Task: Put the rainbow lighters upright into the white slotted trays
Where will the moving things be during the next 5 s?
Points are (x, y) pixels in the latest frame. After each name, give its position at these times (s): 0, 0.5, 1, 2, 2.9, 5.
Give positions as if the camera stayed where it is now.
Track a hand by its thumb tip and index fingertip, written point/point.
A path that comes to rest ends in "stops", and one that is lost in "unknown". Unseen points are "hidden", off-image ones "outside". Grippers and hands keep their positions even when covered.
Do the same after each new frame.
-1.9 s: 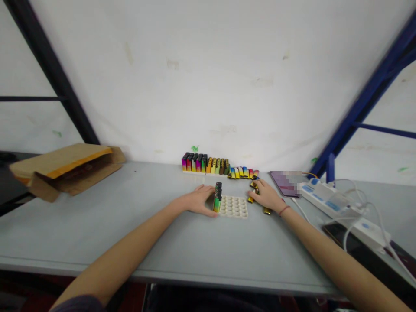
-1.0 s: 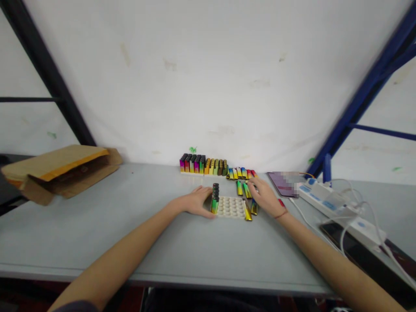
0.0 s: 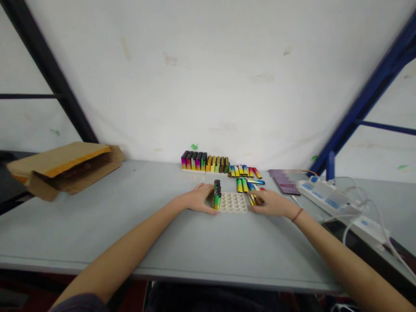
yellow rainbow lighter: (252, 200) (253, 185) (251, 191) (262, 188) (257, 186) (227, 187)
red rainbow lighter: (283, 201) (283, 201) (283, 201) (283, 201) (283, 201) (270, 198)
right hand: (251, 207)/(247, 200) (245, 181)/(250, 187) (249, 176)/(247, 185) (264, 177)/(262, 189) (257, 175)/(253, 185) (262, 190)/(264, 194)

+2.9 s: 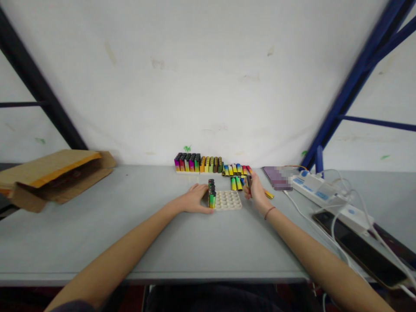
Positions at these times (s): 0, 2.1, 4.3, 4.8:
yellow rainbow lighter: (249, 184) (220, 187) stops
red rainbow lighter: (268, 194) (262, 194) hidden (246, 182)
right hand: (249, 172)/(246, 183) (256, 187)/(258, 191) unknown

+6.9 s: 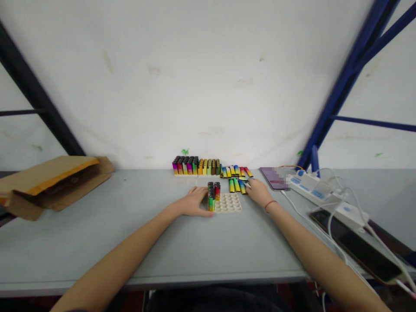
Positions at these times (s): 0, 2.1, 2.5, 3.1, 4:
yellow rainbow lighter: (249, 186) (248, 187) (245, 186) (219, 196) (218, 196)
right hand: (248, 187)/(248, 188) (248, 178)/(249, 187) (246, 176)/(244, 182) (224, 194)/(221, 189) (245, 188)/(245, 186)

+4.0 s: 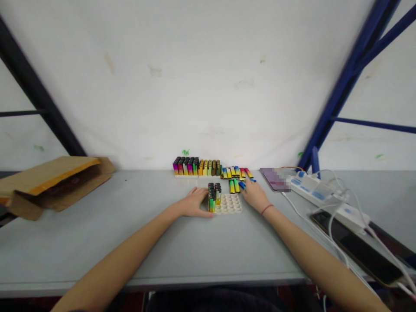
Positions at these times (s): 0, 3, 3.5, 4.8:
blue rainbow lighter: (242, 185) hidden (228, 191) (218, 200)

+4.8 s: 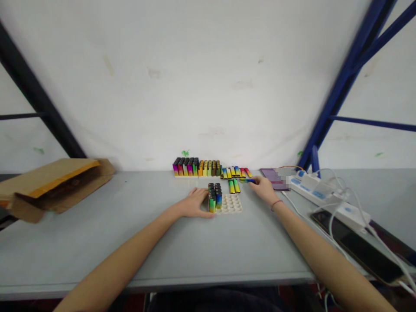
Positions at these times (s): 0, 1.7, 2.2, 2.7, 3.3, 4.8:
blue rainbow lighter: (252, 180) hidden (247, 188) (243, 188) (222, 200) (219, 204)
green rainbow lighter: (237, 185) (237, 185) (237, 185) (237, 185) (237, 185) (245, 180)

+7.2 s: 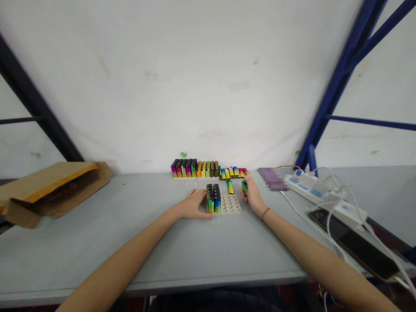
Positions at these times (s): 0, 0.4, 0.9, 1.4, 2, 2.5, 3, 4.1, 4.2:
green rainbow lighter: (245, 188) (224, 191) stops
green rainbow lighter: (230, 187) (230, 186) (230, 185) (231, 184) (240, 181) (242, 182) (246, 186) (245, 181) (245, 181)
right hand: (245, 177)/(243, 186) (227, 190)/(225, 186) (227, 190)/(224, 186) (231, 189)/(230, 191) (239, 184)/(236, 181) (239, 179)/(239, 188) (248, 179)/(244, 184) unknown

